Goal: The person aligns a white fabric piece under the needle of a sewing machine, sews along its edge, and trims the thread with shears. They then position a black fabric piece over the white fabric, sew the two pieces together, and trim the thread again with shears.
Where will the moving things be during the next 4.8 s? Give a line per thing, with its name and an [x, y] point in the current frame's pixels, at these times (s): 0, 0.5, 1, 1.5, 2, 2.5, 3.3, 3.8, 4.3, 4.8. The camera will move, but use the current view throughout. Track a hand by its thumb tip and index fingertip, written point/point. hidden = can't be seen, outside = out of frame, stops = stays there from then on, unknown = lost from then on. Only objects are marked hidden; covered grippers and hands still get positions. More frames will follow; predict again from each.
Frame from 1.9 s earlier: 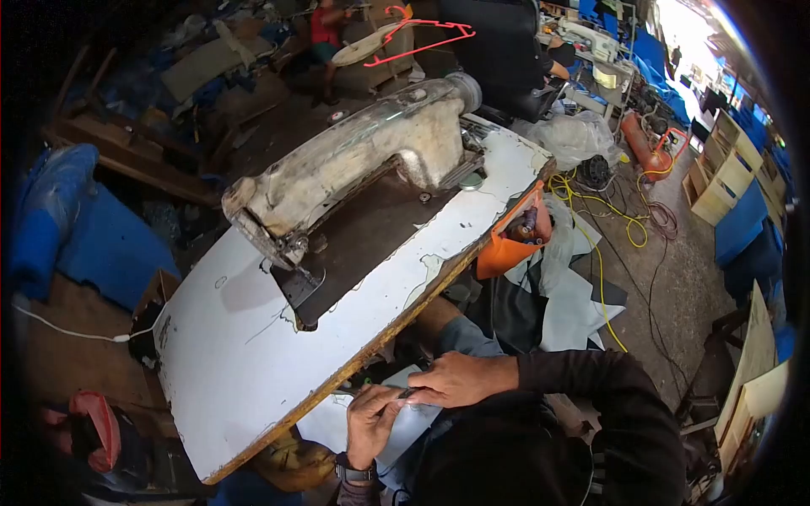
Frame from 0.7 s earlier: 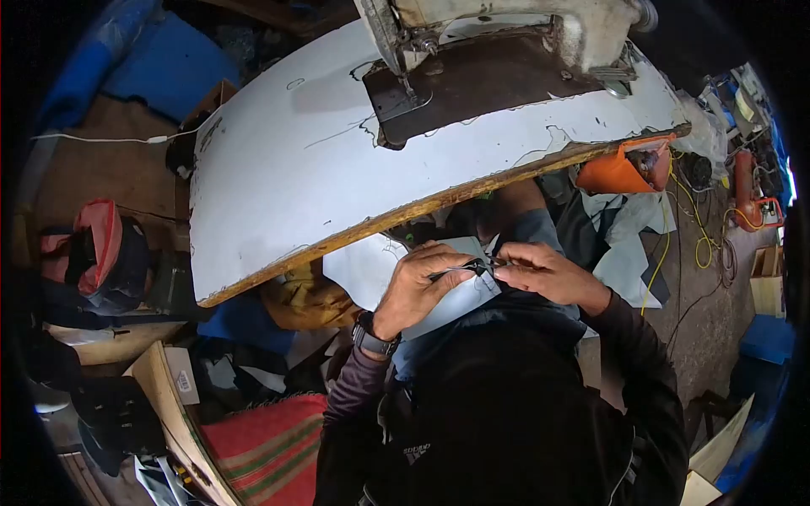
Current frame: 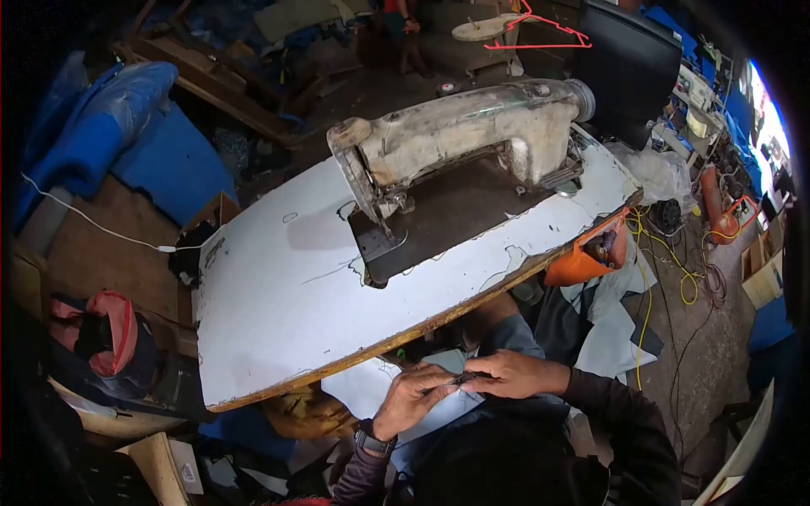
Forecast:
black vinyl fabric with white backing: [399, 398] [394, 394] [386, 399] [389, 410] [192, 383] [298, 305] [285, 302] [287, 302] [294, 289] [293, 291]
blue thread snips: [471, 376] [507, 295] [534, 220] stops
left hand: [454, 391]/[455, 381] [457, 392]/[461, 379] [440, 398]/[436, 382] [333, 426]/[328, 416] [172, 267]/[161, 230] [275, 283]/[273, 271] [269, 287]/[264, 277] [378, 274]/[383, 255] [381, 273]/[384, 240] [377, 257]/[373, 234]
right hand: [465, 391]/[474, 381] [493, 313]/[503, 303] [443, 402]/[447, 384] [378, 501]/[375, 491] [358, 458]/[338, 435] [442, 486]/[426, 485] [381, 355]/[401, 343] [402, 333]/[404, 305] [403, 246]/[405, 243] [429, 222]/[413, 204]

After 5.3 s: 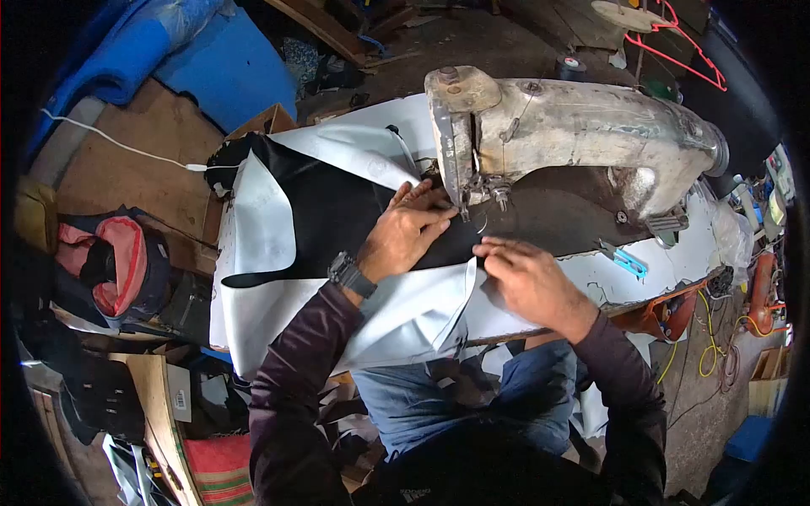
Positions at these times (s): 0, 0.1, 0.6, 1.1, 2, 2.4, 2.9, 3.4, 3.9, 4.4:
black vinyl fabric with white backing: [348, 243] [357, 231] [397, 238] [401, 237] [380, 248] [380, 249] [376, 251] [375, 249] [384, 214] [381, 227]
left hand: [444, 227]/[452, 212] [446, 205]/[455, 193] [444, 229]/[447, 206] [425, 210]/[432, 188] [438, 246]/[445, 222] [451, 250]/[458, 233] [440, 258]/[465, 236] [448, 244]/[448, 211] [437, 196]/[439, 171] [458, 341]/[459, 321]
right hand: [495, 276]/[489, 268] [505, 249]/[497, 240] [546, 280]/[530, 257] [566, 278]/[559, 265] [482, 223]/[485, 217] [476, 214]/[480, 209] [491, 257]/[495, 253] [479, 270]/[465, 242] [491, 221]/[502, 193] [492, 222]/[496, 189]

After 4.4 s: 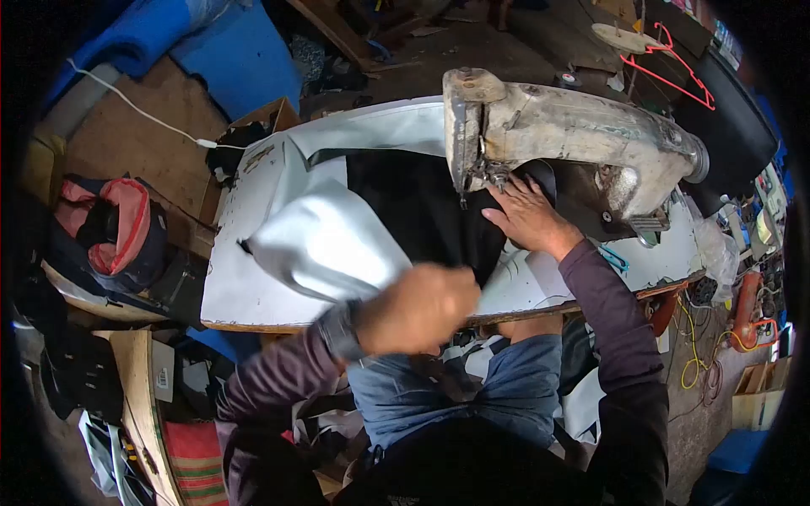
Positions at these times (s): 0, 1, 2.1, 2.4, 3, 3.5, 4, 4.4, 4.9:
black vinyl fabric with white backing: [386, 209] [417, 202] [372, 205] [371, 198] [372, 199] [368, 201] [367, 202] [373, 197] [367, 204]
left hand: [454, 316]/[456, 297] [436, 263]/[447, 239] [457, 305]/[446, 238] [467, 278]/[451, 220] [474, 274]/[454, 221] [457, 274]/[454, 241] [471, 257]/[458, 232] [461, 242]/[464, 237] [460, 256]/[465, 239]
right hand: [487, 214]/[491, 185] [480, 265]/[483, 253] [499, 258]/[487, 243] [502, 236]/[492, 222] [506, 229]/[491, 216] [531, 235]/[502, 217] [465, 209]/[472, 208] [495, 268]/[498, 262] [683, 123]/[688, 143]

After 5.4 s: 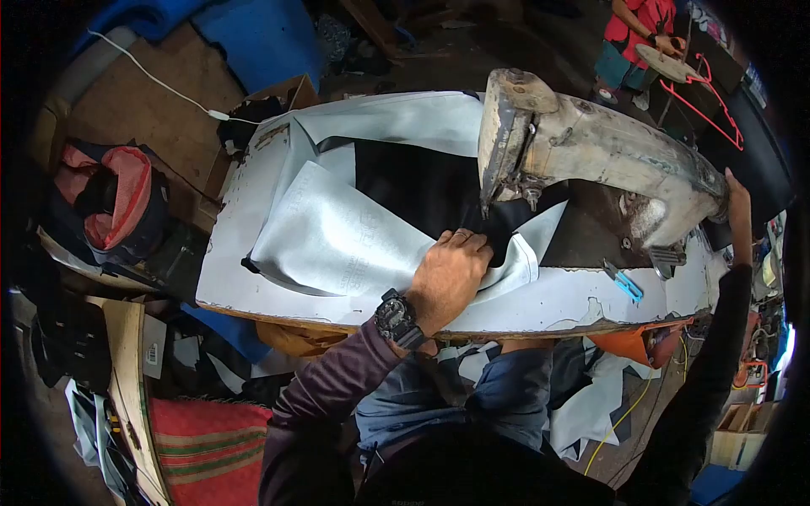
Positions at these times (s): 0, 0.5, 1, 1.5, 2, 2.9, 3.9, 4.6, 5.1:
black vinyl fabric with white backing: [386, 200] [392, 200] [390, 214] [393, 201] [405, 192] [424, 199] [404, 195] [430, 206] [420, 188]
left hand: [477, 267]/[482, 253] [427, 213]/[423, 207] [442, 314]/[451, 279] [423, 289]/[442, 258] [463, 284]/[473, 244] [447, 270]/[460, 261] [450, 275]/[480, 267] [459, 281]/[477, 268] [451, 270]/[478, 255]
right hand: [728, 169]/[718, 172] [722, 238]/[722, 230] [521, 296]/[501, 265] [529, 269]/[517, 253] [530, 270]/[512, 255] [664, 301]/[670, 285] [501, 263]/[496, 246] [485, 301]/[493, 275] [502, 276]/[494, 257]

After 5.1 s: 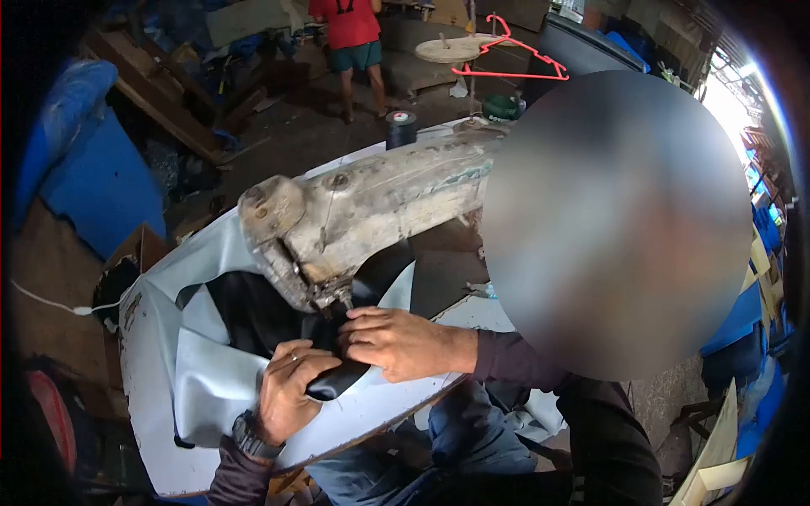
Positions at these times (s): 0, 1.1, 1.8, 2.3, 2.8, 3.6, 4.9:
black vinyl fabric with white backing: [253, 329] [248, 332] [246, 326] stops
left hand: [322, 386]/[333, 364] [323, 386]/[336, 365] [315, 372]/[332, 352] [319, 361]/[327, 340] [321, 348]/[317, 327] [329, 354]/[317, 340] [327, 368]/[322, 359]
right hand: [372, 363]/[353, 352] [388, 360]/[355, 352] [379, 346]/[349, 336] [368, 344]/[339, 328] [351, 324]/[335, 306] [356, 334]/[344, 320] [372, 337]/[347, 334]

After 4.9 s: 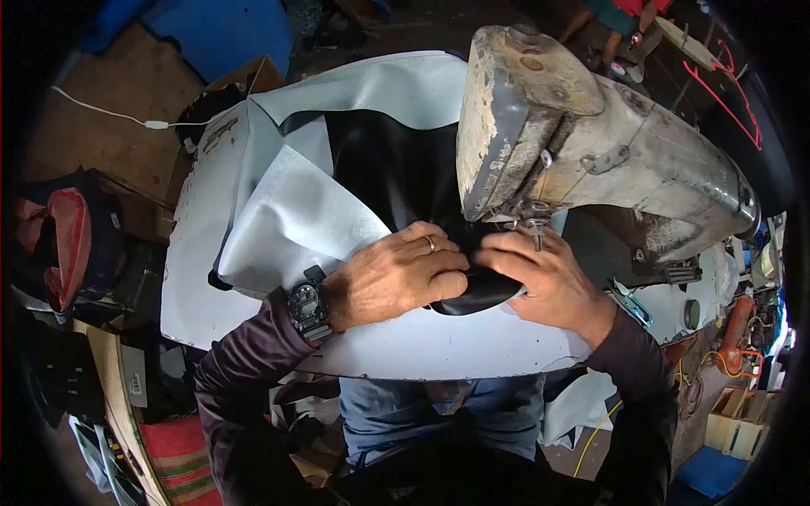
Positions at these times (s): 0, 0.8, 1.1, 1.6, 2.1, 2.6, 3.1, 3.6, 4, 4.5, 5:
black vinyl fabric with white backing: [364, 190] [364, 190] [361, 190] [363, 184] [362, 180] [364, 183] [362, 195] [356, 214] [354, 222] stops
left hand: [442, 291]/[445, 280] [438, 296]/[435, 286] [438, 294]/[435, 284] [438, 283]/[443, 272] [437, 274]/[448, 263] [444, 274]/[454, 261] [454, 266]/[463, 251] [467, 282]/[471, 275] [468, 283]/[475, 277] [471, 281]/[477, 275] [479, 283]/[484, 276]
right hand: [506, 281]/[486, 264] [513, 288]/[494, 282] [511, 287]/[495, 279] [511, 278]/[496, 271] [511, 273]/[498, 264] [513, 269]/[501, 261] [508, 273]/[492, 261] [518, 276]/[498, 258] [520, 271]/[498, 249] [522, 267]/[497, 245] [518, 256]/[503, 242]

